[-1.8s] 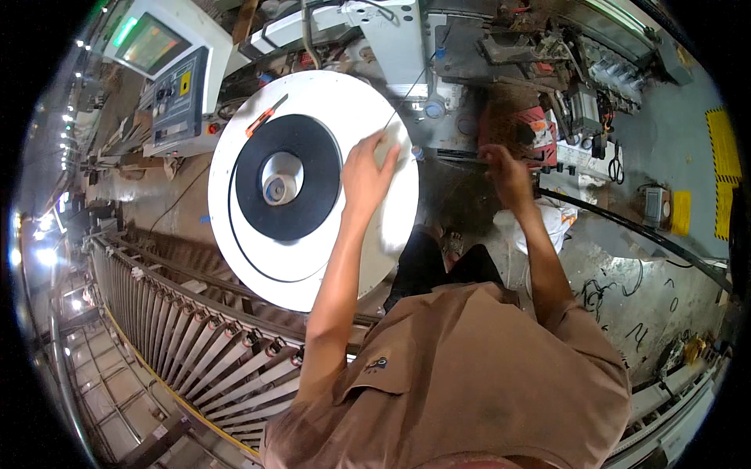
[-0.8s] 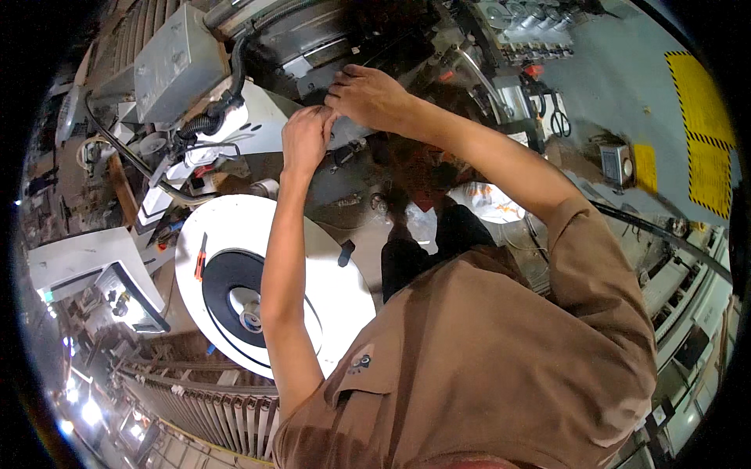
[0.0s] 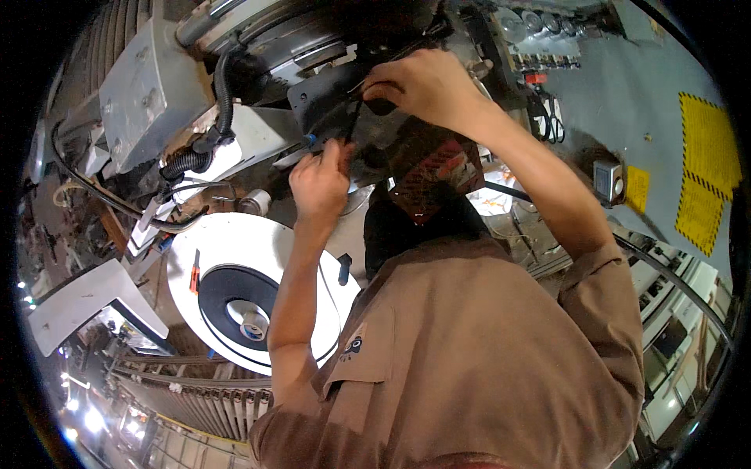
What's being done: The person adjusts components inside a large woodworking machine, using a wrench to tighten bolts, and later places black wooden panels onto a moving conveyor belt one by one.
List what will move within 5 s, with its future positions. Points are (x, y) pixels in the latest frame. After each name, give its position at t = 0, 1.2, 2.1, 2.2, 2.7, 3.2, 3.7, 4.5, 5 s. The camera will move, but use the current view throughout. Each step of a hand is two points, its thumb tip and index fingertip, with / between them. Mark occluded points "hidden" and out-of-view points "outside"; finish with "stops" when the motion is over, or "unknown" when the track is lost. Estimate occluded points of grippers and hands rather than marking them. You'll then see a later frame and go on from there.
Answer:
black edge banding strip: (353, 121) (289, 248) (304, 217) (306, 218) (364, 79) (364, 78) (375, 74) (365, 88) (362, 90)
left hand: (344, 149)/(337, 148) (296, 126)/(301, 120) (320, 121)/(310, 115) (324, 119)/(312, 112) (330, 95)/(321, 93) (325, 68)/(342, 74) (344, 75)/(370, 62) (330, 84)/(346, 75) (331, 89)/(349, 83)
right hand: (371, 94)/(370, 86) (364, 175)/(362, 178) (393, 146)/(397, 137) (402, 146)/(408, 133) (417, 154)/(432, 125) (413, 157)/(416, 136) (416, 164)/(418, 138) (411, 168)/(415, 146) (410, 169)/(417, 145)

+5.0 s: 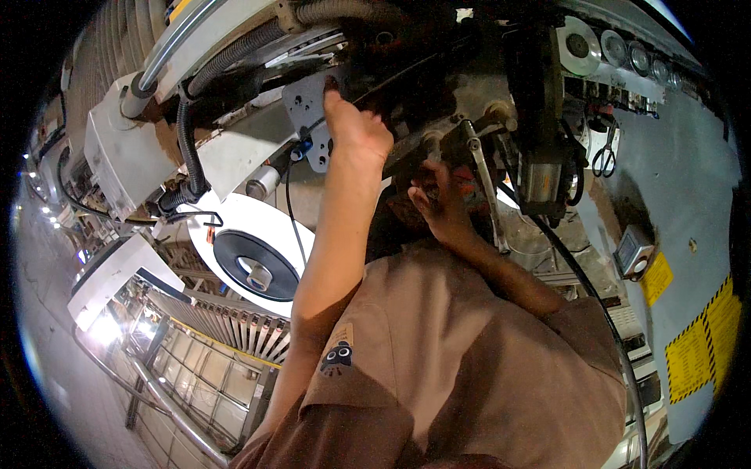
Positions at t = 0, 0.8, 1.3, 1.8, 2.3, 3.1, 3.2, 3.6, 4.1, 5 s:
black edge banding strip: (371, 91) (374, 91) (391, 85) (383, 89) (379, 89) (373, 96) (366, 103) (393, 97) (385, 99) (365, 100)
left hand: (334, 88)/(361, 75) (342, 80)/(375, 54) (360, 82)/(385, 67) (356, 84)/(379, 68) (338, 79)/(369, 61) (333, 94)/(363, 80) (318, 111)/(350, 98) (328, 105)/(348, 91) (355, 128)/(354, 111) (308, 108)/(339, 102)
right hand: (409, 192)/(424, 164) (410, 193)/(427, 164) (412, 194)/(432, 165) (417, 194)/(432, 170) (401, 197)/(418, 170) (406, 206)/(412, 178) (408, 209)/(410, 184) (416, 216)/(423, 207) (407, 221)/(414, 202) (410, 209)/(421, 185)

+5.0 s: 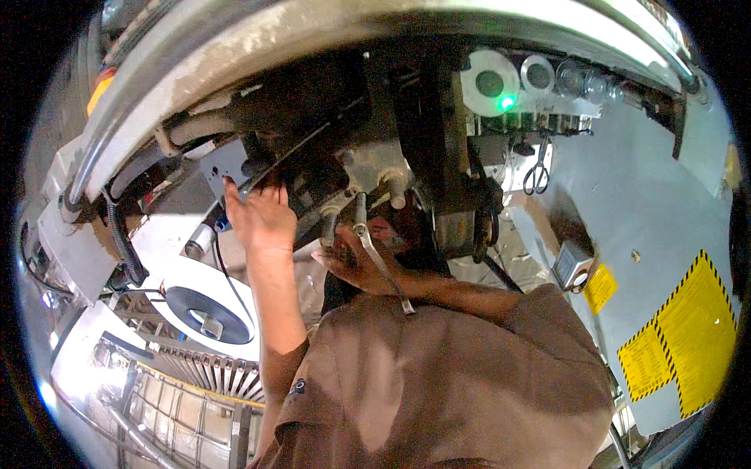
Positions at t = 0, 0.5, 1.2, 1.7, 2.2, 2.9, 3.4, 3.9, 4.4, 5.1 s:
black edge banding strip: (277, 163) (282, 165) (275, 167) (278, 162) (275, 166) (287, 157) (287, 160) (301, 150) stops
left hand: (223, 182)/(254, 166) (235, 175)/(270, 173) (228, 178)/(264, 177) (239, 161)/(265, 144) (243, 159)/(274, 142) (249, 149)/(279, 125) (246, 158)/(273, 135) (248, 156)/(273, 134) (247, 173)/(268, 150) (252, 165)/(275, 145)
right hand: (329, 267)/(338, 241) (332, 261)/(340, 235) (330, 264)/(343, 241) (330, 262)/(343, 242) (325, 265)/(340, 239) (331, 264)/(339, 231) (327, 267)/(334, 234) (327, 266)/(329, 246) (328, 272)/(335, 258) (328, 272)/(330, 256)

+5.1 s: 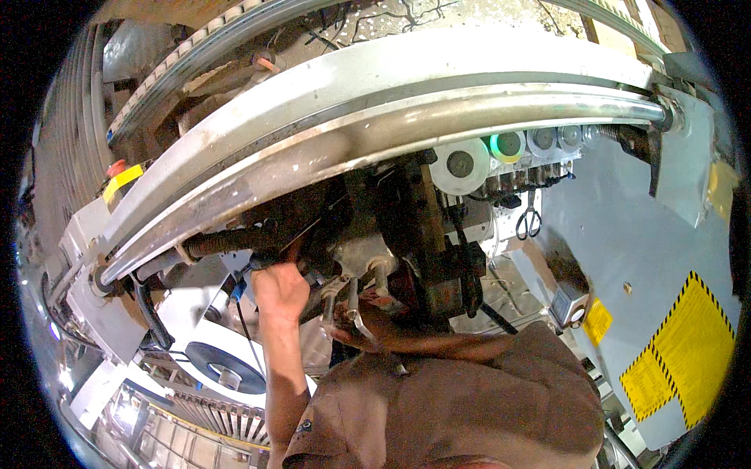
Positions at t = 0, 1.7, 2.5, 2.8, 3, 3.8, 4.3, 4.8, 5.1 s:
black edge banding strip: (302, 234) (294, 236) (339, 353) stops
left hand: (258, 246)/(277, 226) (251, 248)/(267, 227) (229, 269)/(267, 256) (232, 312)/(251, 281) (260, 346)/(277, 318) (342, 387)/(319, 365) (407, 384)/(397, 353) (379, 388)/(357, 374) (346, 365)/(314, 347)
right hand: (335, 335)/(336, 321) (341, 331)/(337, 310) (339, 321)/(336, 294) (348, 333)/(354, 295) (364, 336)/(363, 316) (435, 330)/(434, 321) (415, 319)/(411, 313) (427, 311)/(424, 304) (419, 315)/(416, 309)

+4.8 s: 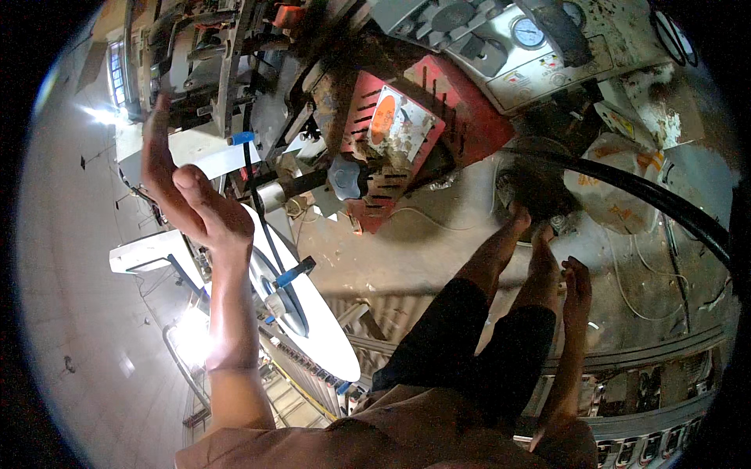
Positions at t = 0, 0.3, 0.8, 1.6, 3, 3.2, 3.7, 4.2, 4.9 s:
black edge banding strip: (252, 182) (252, 182) (252, 182) (257, 115) (245, 158) (246, 158) (244, 162) stops
left hand: (174, 179)/(153, 116) (228, 178)/(209, 141) (165, 96)/(179, 82) (212, 84)/(218, 73) (222, 81)/(239, 66) (222, 83)/(242, 62) (221, 86)/(227, 71) (108, 104)/(125, 62) (129, 119)/(169, 48)
right hand: (569, 272)/(567, 261) (554, 274)/(553, 266) (518, 279)/(525, 255) (237, 181)/(260, 110) (232, 180)/(258, 123) stops

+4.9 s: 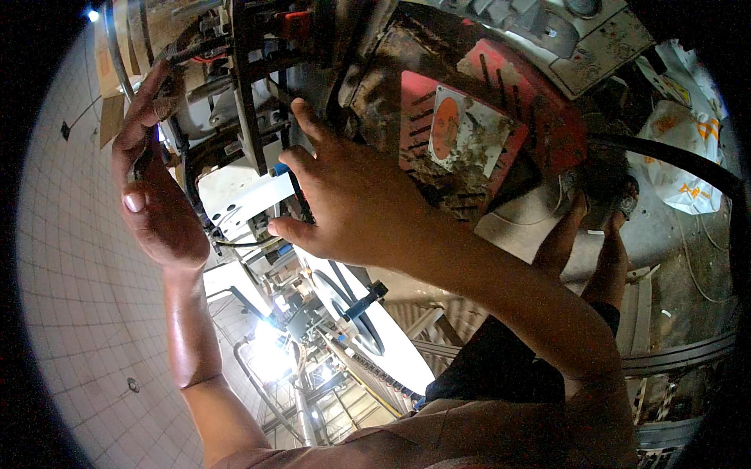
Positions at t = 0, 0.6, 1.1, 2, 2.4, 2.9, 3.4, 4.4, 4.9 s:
black edge banding strip: (297, 193) (298, 190) (297, 189) (300, 188) (300, 188) (300, 188) (300, 188) (340, 90) (350, 89)
left hand: (127, 193)/(160, 93) (91, 77)/(127, 22) (91, 61)/(127, 10) (304, 240)/(276, 205) (415, 324)/(409, 312) (241, 211)/(266, 178) (170, 152)/(203, 112) (220, 99)/(262, 83) (232, 97)/(270, 83)
right hand: (278, 226)/(297, 153) (276, 224)/(299, 150) (270, 224)/(301, 147) (395, 346)/(403, 278) (522, 378)/(543, 338) unknown

